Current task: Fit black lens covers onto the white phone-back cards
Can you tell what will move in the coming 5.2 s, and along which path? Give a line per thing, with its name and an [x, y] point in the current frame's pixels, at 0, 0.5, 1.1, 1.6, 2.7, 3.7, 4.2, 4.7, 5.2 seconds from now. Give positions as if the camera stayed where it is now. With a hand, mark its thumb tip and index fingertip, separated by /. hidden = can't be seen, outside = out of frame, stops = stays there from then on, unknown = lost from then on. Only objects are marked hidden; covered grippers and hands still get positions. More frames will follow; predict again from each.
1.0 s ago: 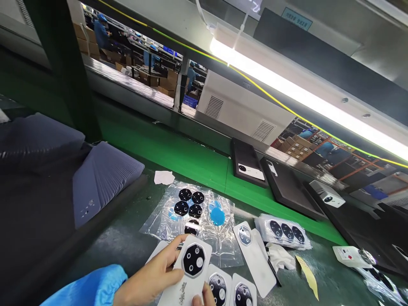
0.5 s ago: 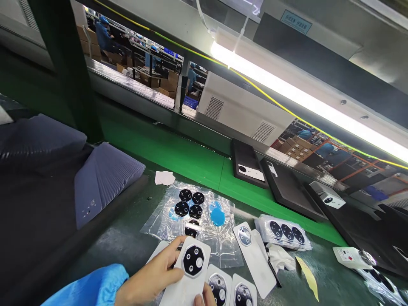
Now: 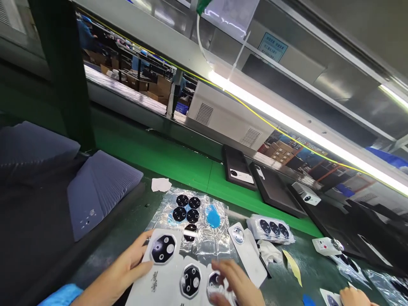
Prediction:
white phone-back card: [155, 274] [137, 274] [137, 272] [138, 271] [195, 272] stops
round black lens cover: [180, 213] [180, 213] [180, 212] [180, 216] [229, 265] [225, 268] [225, 268] [226, 264] [223, 259]
left hand: [163, 255]/[165, 228] [135, 251]/[145, 224] [137, 249]/[143, 225] [136, 250]/[142, 223] [203, 259]/[198, 230] [199, 258]/[201, 233] [200, 256]/[199, 231] [198, 258]/[201, 232] [197, 261]/[201, 233]
right hand: [209, 276]/[206, 257] [188, 248]/[188, 225] [180, 226]/[177, 207] [180, 225]/[175, 208] [232, 283]/[227, 251] [229, 285]/[223, 256] [226, 284]/[222, 255] [227, 279]/[222, 253] [225, 272]/[221, 248]

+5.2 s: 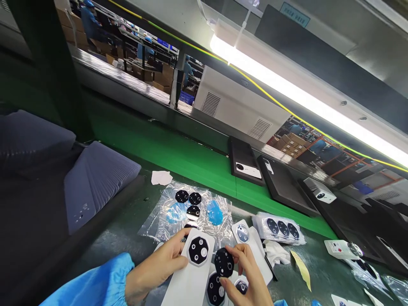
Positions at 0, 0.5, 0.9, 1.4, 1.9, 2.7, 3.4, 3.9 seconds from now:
white phone-back card: [189, 275] [190, 277] [190, 278] [190, 278] [185, 280] [184, 283] [181, 289] [183, 299]
round black lens cover: [224, 263] [201, 255] [200, 255] [200, 255] [197, 257] [195, 259] [194, 262] [191, 276]
left hand: [194, 265]/[201, 232] [192, 268]/[202, 233] [191, 269]/[201, 237] [191, 268]/[201, 233] [195, 246]/[198, 232] [200, 247]/[200, 240] [203, 266]/[203, 246] [202, 249]/[191, 259]
right hand: [225, 276]/[222, 249] [208, 269]/[201, 240] [207, 269]/[199, 241] [208, 269]/[201, 242] [196, 272]/[197, 240] [212, 256]/[202, 248] [211, 256]/[205, 255] [203, 260]/[203, 273]

